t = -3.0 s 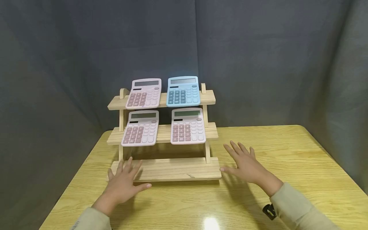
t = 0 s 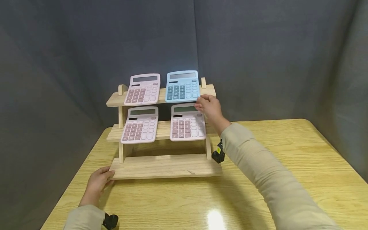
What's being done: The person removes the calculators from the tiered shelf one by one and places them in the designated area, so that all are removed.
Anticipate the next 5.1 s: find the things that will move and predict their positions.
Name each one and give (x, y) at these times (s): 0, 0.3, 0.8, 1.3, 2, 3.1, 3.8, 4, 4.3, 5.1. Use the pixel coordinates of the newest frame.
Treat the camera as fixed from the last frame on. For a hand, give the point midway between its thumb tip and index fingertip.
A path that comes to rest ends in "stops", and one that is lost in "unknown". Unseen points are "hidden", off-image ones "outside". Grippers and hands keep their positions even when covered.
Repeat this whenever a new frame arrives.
light blue calculator: (183, 87) (183, 87) (183, 87) (185, 87) (188, 90) (210, 91) (226, 99) (230, 100) (233, 101) (241, 109)
right hand: (198, 98) (200, 97) (197, 96) (199, 97) (204, 97) (228, 101) (243, 109) (246, 110) (250, 111) (259, 120)

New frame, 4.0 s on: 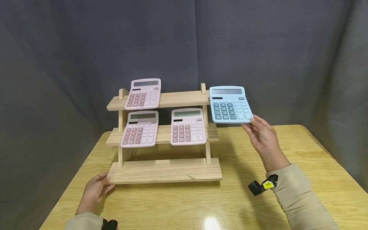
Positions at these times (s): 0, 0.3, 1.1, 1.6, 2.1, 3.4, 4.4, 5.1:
light blue calculator: (230, 104) (234, 106) (240, 113) (238, 121) (237, 129) (235, 142) (234, 144) (234, 146)
right hand: (246, 115) (249, 116) (257, 124) (253, 129) (251, 135) (249, 146) (247, 149) (247, 154)

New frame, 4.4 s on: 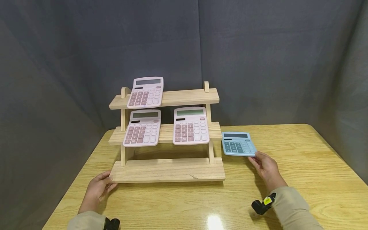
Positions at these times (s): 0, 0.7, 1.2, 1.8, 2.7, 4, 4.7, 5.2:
right hand: (252, 148) (251, 153) (253, 155) (257, 151) (236, 134) (209, 117) (195, 114) (184, 110)

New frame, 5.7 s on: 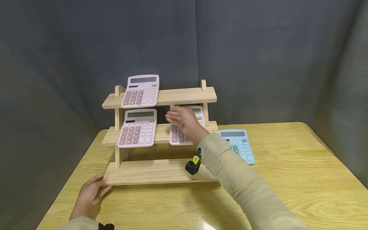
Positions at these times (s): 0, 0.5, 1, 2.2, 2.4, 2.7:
right hand: (172, 107) (163, 106) (160, 105) (156, 104) stops

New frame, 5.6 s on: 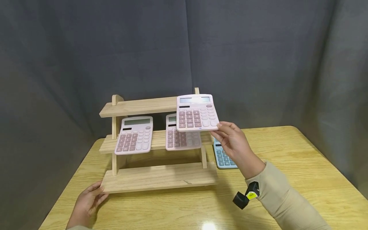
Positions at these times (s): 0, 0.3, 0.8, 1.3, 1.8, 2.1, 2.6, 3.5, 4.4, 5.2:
pink calculator: (197, 112) (208, 117) (224, 122) (233, 128) (241, 135) (245, 137) (252, 141) (265, 147) (268, 151) (265, 150)
right hand: (217, 123) (227, 128) (242, 133) (251, 140) (258, 147) (261, 149) (267, 152) (279, 156) (281, 157) (278, 155)

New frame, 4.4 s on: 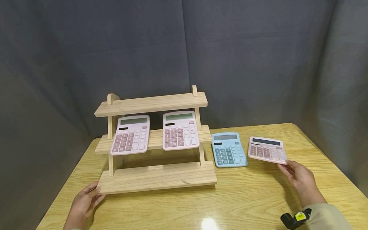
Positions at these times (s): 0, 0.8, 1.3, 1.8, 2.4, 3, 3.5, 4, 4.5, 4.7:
right hand: (280, 156) (277, 154) (278, 153) (280, 158) (279, 160) (284, 160) (274, 155) (259, 153) (244, 154) (238, 152)

